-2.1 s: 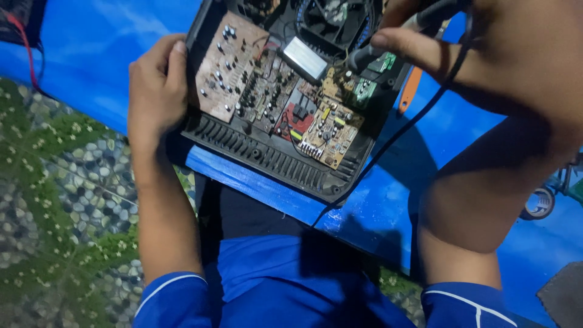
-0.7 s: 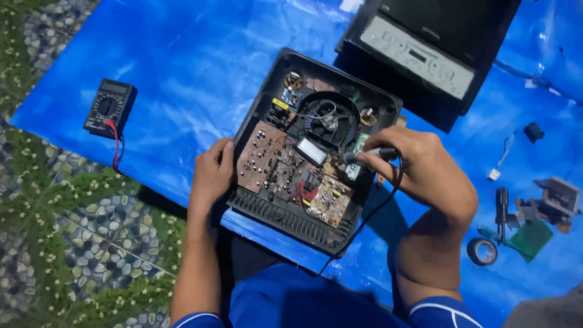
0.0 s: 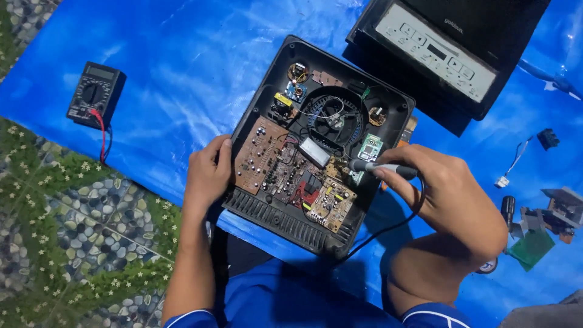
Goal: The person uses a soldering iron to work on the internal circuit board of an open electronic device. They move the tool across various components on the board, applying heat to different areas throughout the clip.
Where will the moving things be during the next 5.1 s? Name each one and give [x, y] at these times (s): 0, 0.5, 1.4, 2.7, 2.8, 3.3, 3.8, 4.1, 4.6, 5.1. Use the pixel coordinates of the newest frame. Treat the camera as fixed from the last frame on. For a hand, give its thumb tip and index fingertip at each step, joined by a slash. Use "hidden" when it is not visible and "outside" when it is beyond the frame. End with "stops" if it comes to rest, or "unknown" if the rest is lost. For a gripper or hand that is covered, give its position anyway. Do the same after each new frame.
grey corded soldering iron: [375, 168] [383, 165] [384, 168] [361, 170] [357, 177] [347, 179] [348, 164] [348, 161] stops
left hand: [227, 144]/[231, 138] [228, 145]/[231, 138] [228, 146]/[232, 140] [361, 204]/[334, 151] [380, 205]/[352, 151] [362, 177]/[359, 173] [349, 167]/[354, 168] stops
right hand: [378, 177]/[382, 165] [386, 177]/[390, 162] [393, 181]/[395, 164] [352, 180]/[359, 163] [351, 185]/[357, 164] [380, 167]/[379, 136] [386, 126]/[393, 114] [383, 123]/[391, 114] [383, 121]/[390, 110] [378, 120]/[390, 113]

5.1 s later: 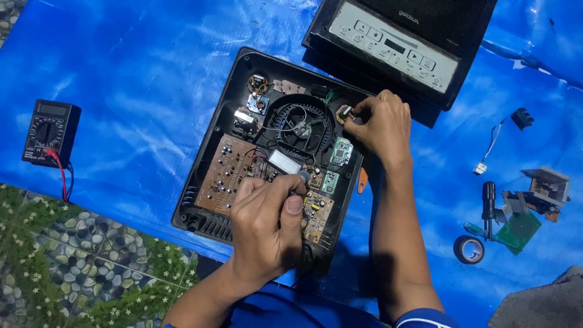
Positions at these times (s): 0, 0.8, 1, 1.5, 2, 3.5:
grey corded soldering iron: [300, 185] [300, 182] [299, 182] [299, 182] [297, 199] [333, 176]
left hand: [296, 195]/[307, 191] [295, 194]/[305, 191] [294, 195]/[305, 192] [293, 196]/[304, 193] [298, 207]/[309, 184] [194, 165]/[195, 153]
right hand: [349, 121]/[360, 113] [350, 122]/[359, 113] [349, 122]/[359, 112] [353, 127]/[361, 111] [307, 208]/[293, 184] [330, 189]/[322, 171]

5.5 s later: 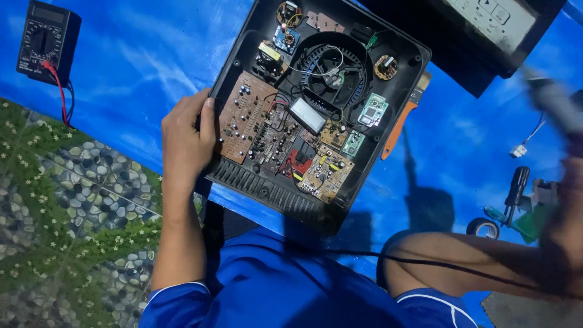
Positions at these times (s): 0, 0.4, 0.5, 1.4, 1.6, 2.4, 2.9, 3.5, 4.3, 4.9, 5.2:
grey corded soldering iron: hidden [569, 50] [525, 68] [458, 60] [458, 58] [454, 58] [452, 60] [450, 61] stops

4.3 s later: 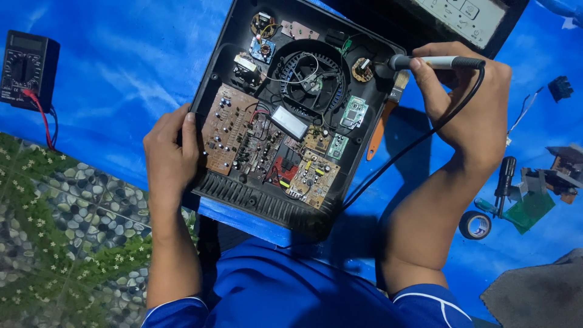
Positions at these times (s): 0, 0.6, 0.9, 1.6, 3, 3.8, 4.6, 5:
grey corded soldering iron: [425, 62] [424, 62] [423, 61] [416, 43] [419, 27] [412, 34] stops
left hand: [189, 118]/[190, 103] [188, 118]/[189, 104] [187, 117]/[188, 103] [181, 109]/[182, 99] [176, 100]/[174, 85] [174, 102]/[173, 86] [171, 96]/[174, 86] [170, 96]/[175, 85]
right hand: [413, 61]/[419, 49] [412, 61]/[418, 49] [412, 60]/[418, 48] [409, 50]/[407, 37] [411, 37]/[412, 21] [405, 42]/[408, 24] [408, 38]/[407, 26] [408, 38]/[408, 25]

